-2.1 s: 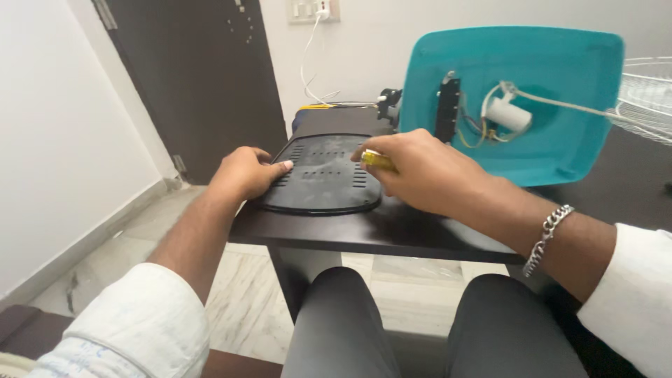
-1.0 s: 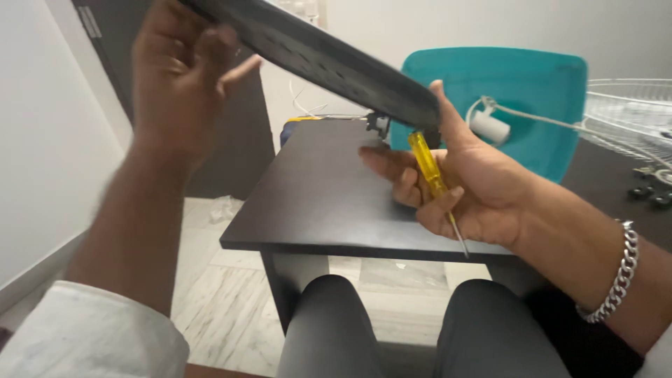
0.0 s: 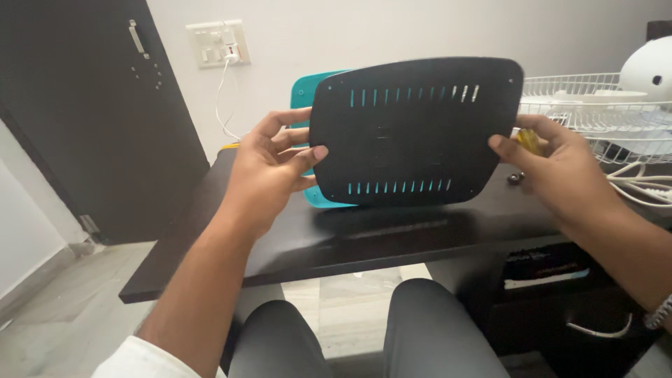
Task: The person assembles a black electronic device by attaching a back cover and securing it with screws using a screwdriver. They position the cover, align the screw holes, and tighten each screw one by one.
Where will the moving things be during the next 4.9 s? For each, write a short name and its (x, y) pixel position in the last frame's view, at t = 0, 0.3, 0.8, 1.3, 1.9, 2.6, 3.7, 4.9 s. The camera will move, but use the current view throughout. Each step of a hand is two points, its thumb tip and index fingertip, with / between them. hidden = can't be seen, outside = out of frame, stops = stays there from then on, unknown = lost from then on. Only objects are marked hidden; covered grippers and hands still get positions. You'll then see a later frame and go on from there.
black vented plastic cover: (414, 132) (400, 132) (386, 128) (380, 129) (377, 130) (312, 158) (344, 158) (381, 129)
yellow screwdriver: (528, 143) (524, 136) (497, 122) (492, 125) (491, 124) (468, 189) (479, 136) (505, 115)
left hand: (323, 151)/(317, 114) (319, 138)/(308, 111) (313, 130)/(297, 108) (303, 126)/(292, 107) (299, 127)/(289, 113) (175, 176)/(198, 132) (270, 110)/(265, 95) (309, 132)/(293, 112)
right hand: (494, 145)/(507, 127) (485, 140)/(497, 115) (467, 123)/(465, 110) (459, 128)/(461, 113) (455, 131)/(457, 114) (408, 197)/(409, 172) (436, 155)/(451, 129) (463, 123)/(465, 109)

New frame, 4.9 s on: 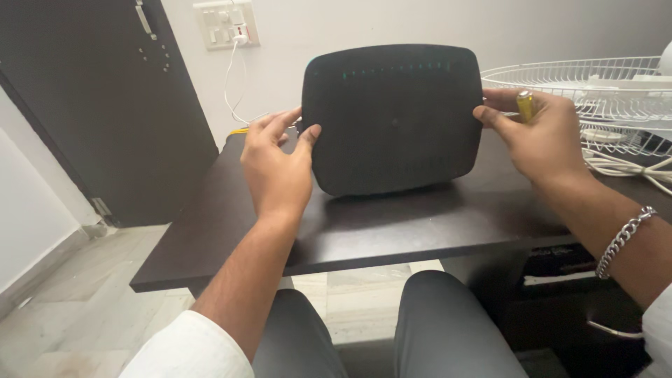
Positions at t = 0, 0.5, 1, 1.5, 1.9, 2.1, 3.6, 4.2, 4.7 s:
yellow screwdriver: (526, 107) (521, 111) (518, 106) (522, 99) (503, 104) (501, 97) (484, 97) (487, 96) (554, 75)
left hand: (316, 123)/(300, 102) (317, 124)/(305, 107) (317, 119)/(308, 103) (326, 130)/(312, 102) (320, 126)/(307, 89) (312, 121)/(300, 80) (369, 53)/(333, 57) (365, 52)/(328, 58) (357, 53)/(326, 53)
right hand: (480, 115)/(482, 101) (477, 115)/(479, 106) (477, 109)/(479, 104) (479, 94)/(483, 86) (466, 103)/(475, 91) (471, 86)/(473, 92) (459, 83)/(450, 105) (459, 81)/(453, 102) (510, 92)/(515, 93)

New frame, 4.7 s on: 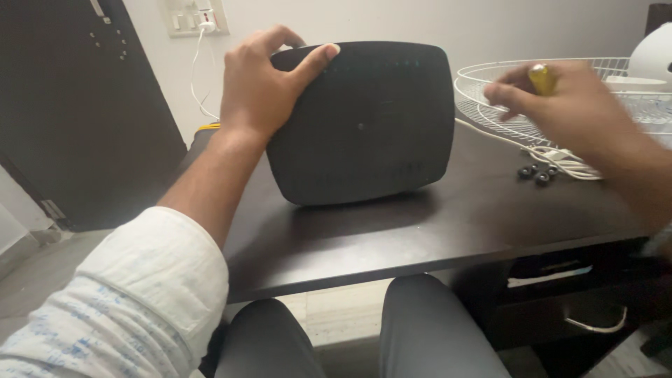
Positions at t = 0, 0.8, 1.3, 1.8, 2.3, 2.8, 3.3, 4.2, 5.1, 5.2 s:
yellow screwdriver: (542, 81) (575, 151) (569, 150) (507, 82) (498, 79) (511, 71) (503, 63) (500, 59) (497, 69) (499, 69)
small black rubber foot with screw: (542, 178) (540, 180) (503, 140) (452, 82) (444, 72) (458, 60) (446, 62) (446, 60) stops
left hand: (332, 52)/(298, 50) (325, 56)/(299, 52) (324, 57)/(294, 55) (347, 81)/(312, 45) (396, 94)/(349, 47) (430, 88)/(380, 44) (430, 86)/(380, 39) (432, 88)/(385, 42) (438, 76)/(434, 46) (438, 74)/(434, 46)
right hand: (497, 97)/(500, 98) (545, 183)/(549, 180) (543, 178)/(544, 167) (465, 86)/(452, 83) (451, 77)/(444, 71) (464, 63)/(456, 57) (454, 66)/(448, 64) (450, 62)/(450, 58) (450, 61)/(447, 64) (451, 64)/(448, 70)

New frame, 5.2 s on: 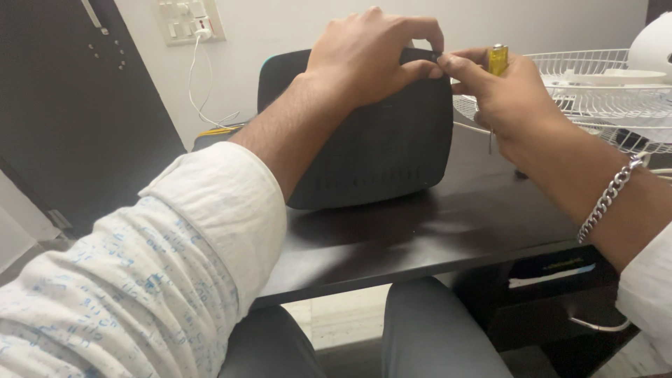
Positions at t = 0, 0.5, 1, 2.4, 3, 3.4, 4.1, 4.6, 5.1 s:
yellow screwdriver: (498, 65) (537, 66) (501, 84) (478, 72) (460, 63) (480, 68) (472, 66) (459, 62) (460, 65)
left hand: (435, 72)/(430, 43) (433, 71)/(435, 45) (433, 70)/(435, 44) (439, 67)/(436, 39) (435, 67)/(432, 58) (438, 63)/(438, 58) stops
right hand: (448, 61)/(446, 67) (589, 17)/(518, 63) (474, 77)/(476, 61) (438, 77)/(448, 62) (432, 86)/(457, 28) (480, 89)/(443, 69) (488, 79)/(486, 44) (475, 70)/(464, 48) (476, 80)/(471, 64)

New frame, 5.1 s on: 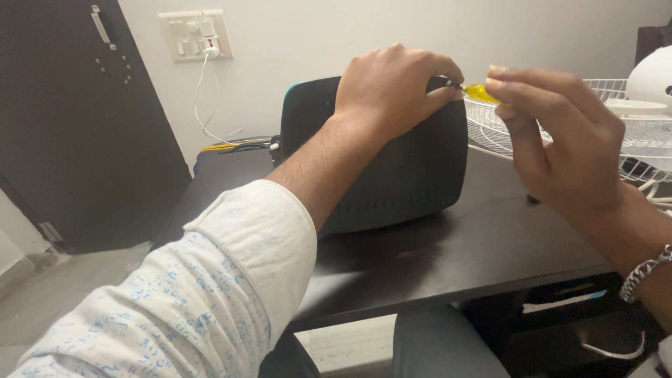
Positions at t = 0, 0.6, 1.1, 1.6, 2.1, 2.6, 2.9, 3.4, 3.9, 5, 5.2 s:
black vented plastic cover: (375, 154) (374, 154) (374, 154) (373, 153) (370, 152) (371, 153) (371, 152) (370, 152) (369, 151) (359, 154) (358, 153)
yellow screwdriver: (479, 92) (482, 91) (485, 92) (481, 92) (475, 88) (490, 83) (495, 81) (490, 78) (483, 84) (475, 91) (478, 92)
left hand: (458, 94)/(454, 81) (458, 95)/(454, 80) (458, 93)/(452, 80) (457, 92)/(451, 78) (454, 94)/(448, 75) (457, 95)/(446, 74) (457, 91)/(446, 76) (456, 91)/(446, 75) (455, 89)/(444, 75) (445, 93)/(437, 73) (445, 93)/(438, 73)
right hand: (494, 107)/(490, 92) (490, 101)/(481, 87) (490, 109)/(495, 76) (477, 102)/(487, 76) (481, 114)/(484, 97) (507, 84)/(507, 58) (491, 94)/(493, 73) (510, 87)/(502, 60) (485, 99)/(489, 71) (478, 117)/(481, 103) (478, 109)/(487, 90)

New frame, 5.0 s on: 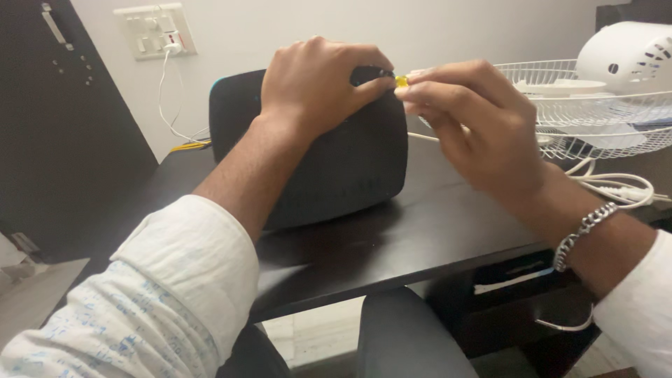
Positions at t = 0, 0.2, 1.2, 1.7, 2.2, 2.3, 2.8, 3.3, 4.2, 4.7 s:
yellow screwdriver: (403, 81) (406, 81) (419, 82) (416, 79) (408, 83) stops
right hand: (411, 106)/(408, 92) (410, 99)/(413, 79) (416, 101)/(422, 63) (444, 83)/(420, 69) (441, 99)/(421, 91) (441, 93)/(421, 81) (417, 105)/(423, 87) (417, 116)/(411, 93) (416, 105)/(416, 95) (418, 105)/(420, 81)

